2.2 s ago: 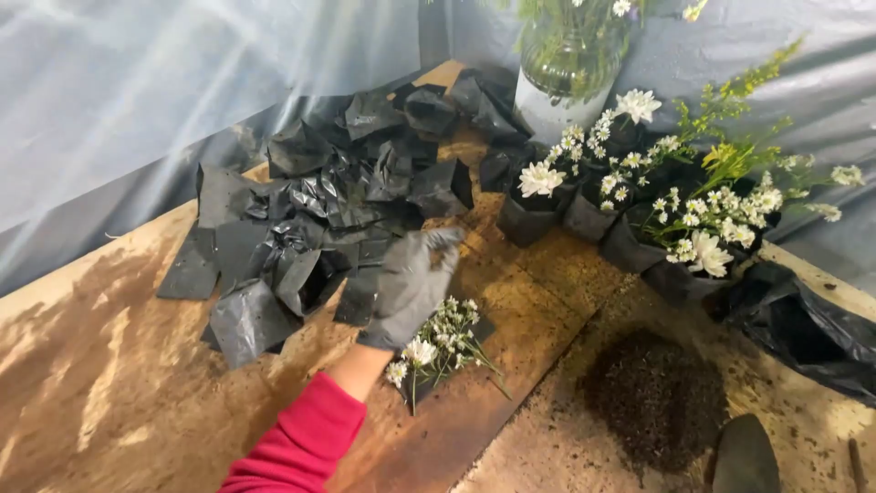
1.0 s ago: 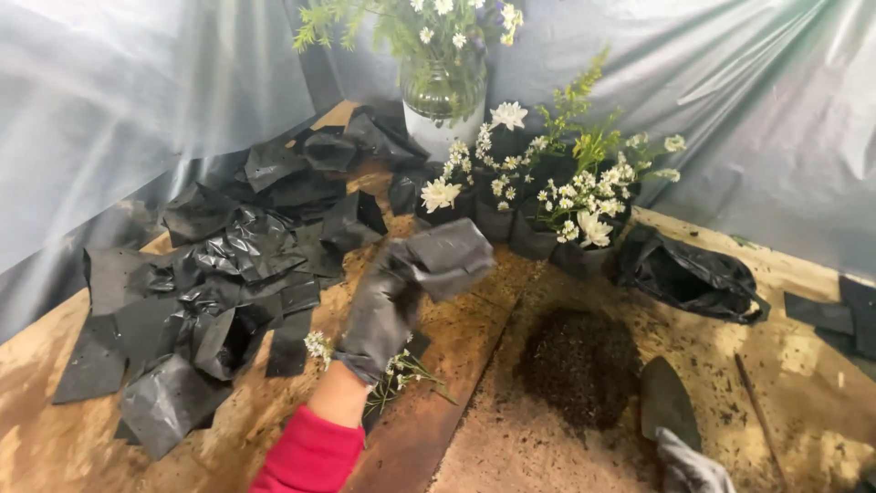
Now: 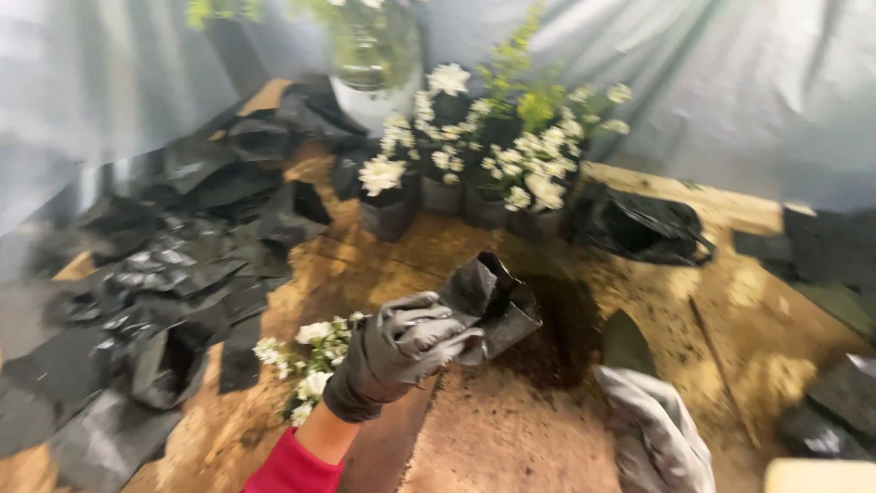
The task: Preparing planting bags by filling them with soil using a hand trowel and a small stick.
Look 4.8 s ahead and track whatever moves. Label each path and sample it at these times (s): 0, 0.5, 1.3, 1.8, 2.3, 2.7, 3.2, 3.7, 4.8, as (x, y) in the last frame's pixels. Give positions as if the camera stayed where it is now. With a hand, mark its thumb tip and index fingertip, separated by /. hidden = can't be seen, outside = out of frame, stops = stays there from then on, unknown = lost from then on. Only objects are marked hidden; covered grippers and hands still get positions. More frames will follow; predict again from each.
small black plastic planting bag: (490, 307) (560, 320) (560, 332) (548, 350) (541, 358) (531, 349) (505, 309) (478, 290) (457, 270)
metal hand trowel with grey handle: (627, 348) (627, 348) (627, 348) (627, 348) (627, 348) (627, 348) (627, 348) (627, 369) (531, 311)
left hand: (451, 345)/(475, 337) (514, 333)/(525, 335) (513, 321)/(514, 322) (524, 340)/(547, 309) (510, 313)/(547, 296) (503, 303)/(531, 288) (465, 279)/(510, 275) (448, 263)/(479, 257) (431, 246)/(447, 256)

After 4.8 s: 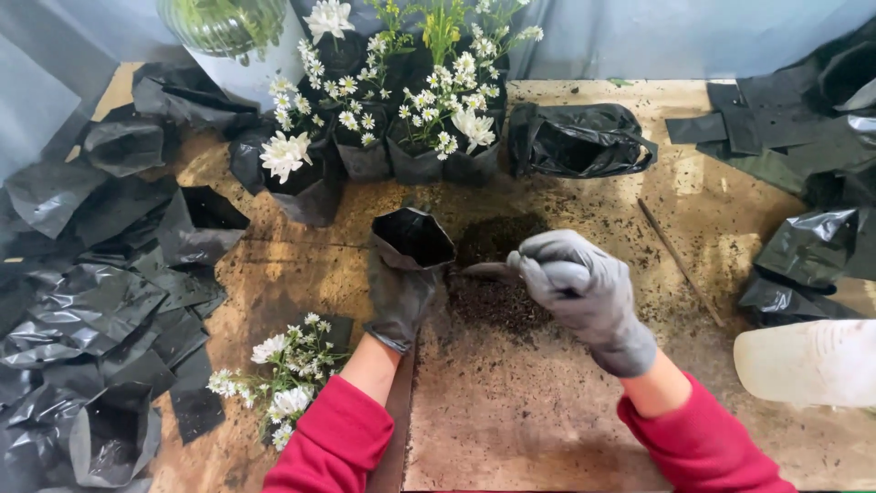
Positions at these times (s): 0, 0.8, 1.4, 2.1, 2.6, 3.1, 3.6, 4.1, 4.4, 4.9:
small black plastic planting bag: (412, 241) (406, 238) (397, 237) (417, 244) (445, 253) (450, 255) (441, 255) (452, 255) stops
metal hand trowel with grey handle: (500, 271) (539, 307) (489, 331) (567, 371) (568, 344) (575, 334) (514, 280) (669, 328) (589, 314) (599, 306)
left hand: (378, 220)/(397, 228) (366, 232)/(382, 223) (354, 231)/(389, 205) (369, 230)/(403, 206) (404, 238)/(429, 223) (398, 236)/(429, 218) (426, 245)/(429, 233) (409, 233)/(438, 222) (407, 235)/(427, 228) (436, 257)/(421, 233)
right hand: (530, 262)/(538, 257) (569, 350)/(567, 341) (513, 388)/(518, 369) (646, 339)/(630, 354) (613, 347)/(611, 353) (623, 338)/(610, 340) (558, 310)/(555, 316) (718, 335)/(705, 338) (635, 320)/(626, 322) (670, 316)/(656, 321)

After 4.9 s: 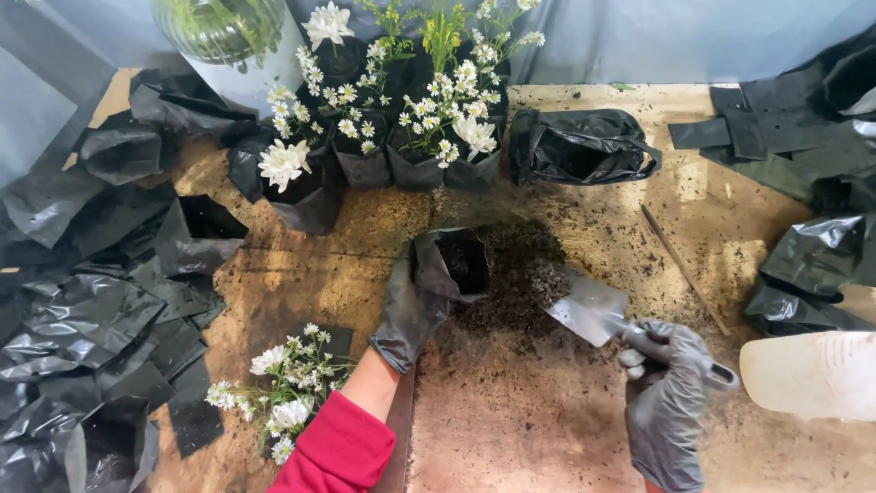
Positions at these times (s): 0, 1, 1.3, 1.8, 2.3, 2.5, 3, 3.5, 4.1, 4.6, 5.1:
small black plastic planting bag: (453, 264) (428, 252) (431, 254) (436, 257) (445, 263) (446, 263) (444, 262) (441, 259) (444, 259) (444, 261) (455, 265)
metal hand trowel with grey handle: (602, 316) (535, 374) (555, 322) (617, 364) (582, 324) (597, 320) (505, 289) (581, 354) (590, 289) (635, 269) (613, 278)
left hand: (437, 266)/(422, 242) (399, 241)/(410, 223) (392, 241)/(421, 224) (396, 241)/(424, 227) (406, 244)/(442, 234) (411, 244)/(443, 237) (409, 247)/(441, 241) (407, 241)/(445, 231) (407, 247)/(439, 238) (406, 248)/(434, 234) (422, 249)/(463, 240)
right hand: (674, 326)/(660, 332) (616, 346)/(591, 360) (629, 318)/(611, 323) (689, 349)/(674, 360) (647, 341)/(638, 342) (669, 338)/(658, 346) (557, 357)/(548, 337) (658, 322)/(636, 340) (678, 298)/(660, 309) (696, 317)/(684, 321) (624, 329)/(628, 311)

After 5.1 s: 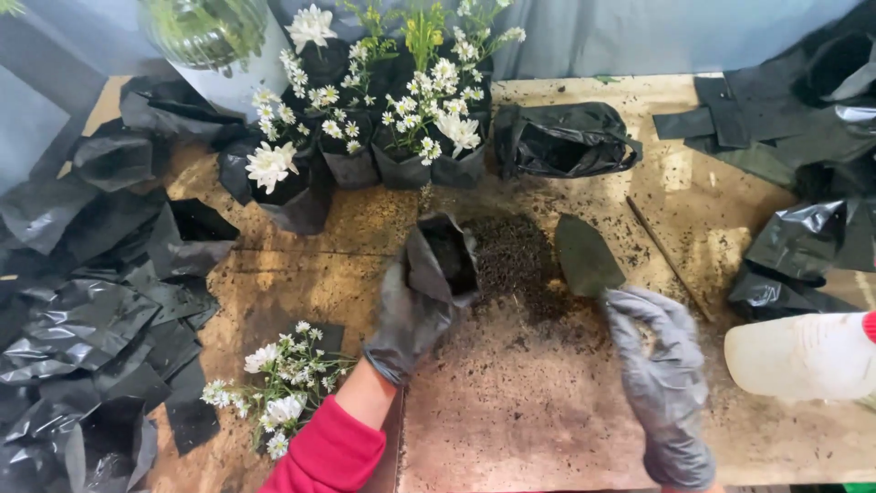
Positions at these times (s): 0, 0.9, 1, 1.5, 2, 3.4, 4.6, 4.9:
small black plastic planting bag: (442, 259) (524, 322) (523, 321) (525, 300) (527, 300) (520, 297) stops
thin wooden stick: (669, 257) (663, 243) (665, 249) (688, 270) (608, 309) (545, 242) (575, 236) (568, 242)
left hand: (408, 244)/(449, 234) (518, 364)/(478, 273) (526, 354)/(486, 264) (528, 345)/(486, 262) (508, 324)/(520, 319) (467, 308)/(502, 295) (496, 300)/(502, 294) (494, 315)/(505, 300)
right hand: (606, 316)/(611, 299) (686, 293)/(701, 281) (678, 325)/(694, 268) (752, 272)/(757, 261) (614, 301)/(608, 312) (570, 284)/(560, 303) (598, 299)/(584, 315) (584, 284)/(563, 300)

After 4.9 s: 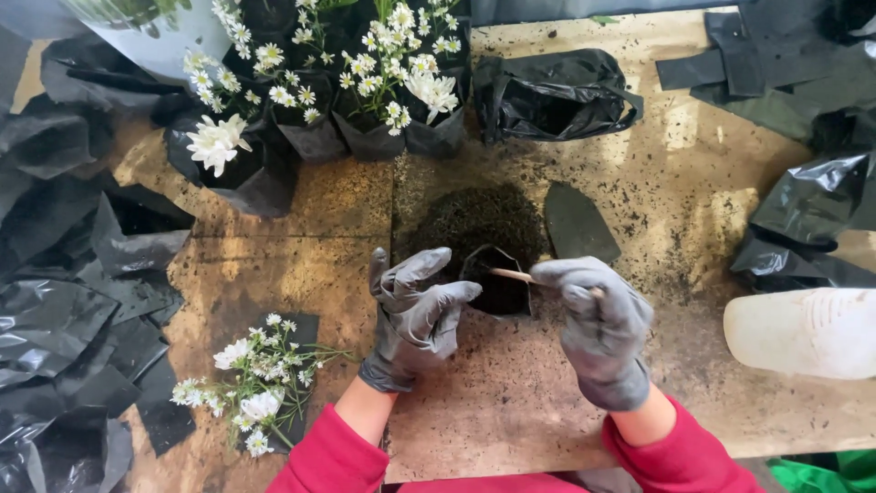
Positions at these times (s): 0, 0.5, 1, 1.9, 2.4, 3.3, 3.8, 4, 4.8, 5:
small black plastic planting bag: (495, 281) (500, 286) (502, 288) (488, 285) (497, 281) (492, 292) (479, 289) (484, 287) stops
thin wooden stick: (527, 278) (538, 303) (541, 304) (514, 306) (533, 300) (528, 287) (493, 289) (498, 293) (497, 295) (520, 297)
left hand: (475, 303)/(486, 288) (480, 314)/(489, 311) (473, 320)/(488, 317) (435, 283)/(446, 265) (499, 316)/(494, 305) (421, 296)/(445, 273) (430, 297)/(455, 277) (451, 290)/(475, 275) (428, 279)/(444, 273) (430, 285)/(453, 278)
right hand: (569, 276)/(547, 291) (558, 290)/(547, 304) (572, 311)/(562, 314) (558, 290)/(545, 309) (563, 283)/(550, 302) (574, 310)/(558, 305) (538, 308)/(524, 312) (538, 303)/(525, 307) (545, 314)/(530, 318) (570, 319)/(556, 319)

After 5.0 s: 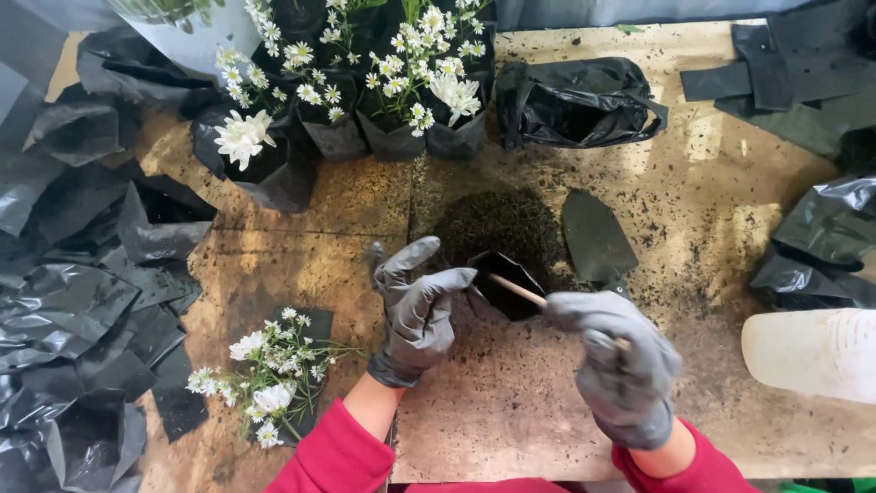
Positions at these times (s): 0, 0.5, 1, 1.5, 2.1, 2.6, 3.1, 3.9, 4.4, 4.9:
metal hand trowel with grey handle: (601, 244) (601, 244) (601, 244) (601, 244) (601, 244) (601, 244) (601, 244) (601, 244) (601, 244) (626, 260)
thin wooden stick: (537, 299) (539, 286) (530, 263) (519, 281) (547, 273) (519, 289) (516, 273) (573, 320) (678, 277) (676, 267)
left hand: (446, 283)/(469, 278) (456, 302)/(488, 283) (450, 308)/(478, 304) (463, 311)/(488, 310) (453, 307)/(482, 300) (456, 304)/(486, 287) (444, 300)/(473, 287) (446, 292)/(474, 285) (496, 320)/(503, 304) (506, 331)/(484, 274)
right hand: (587, 322)/(573, 322) (588, 312)/(571, 314) (579, 318)/(563, 313) (598, 333)/(567, 330) (613, 337)/(590, 330) (584, 319)/(567, 327) (573, 315)/(552, 312) (648, 336)/(616, 332) (688, 349)/(680, 334) (615, 315)/(624, 271)

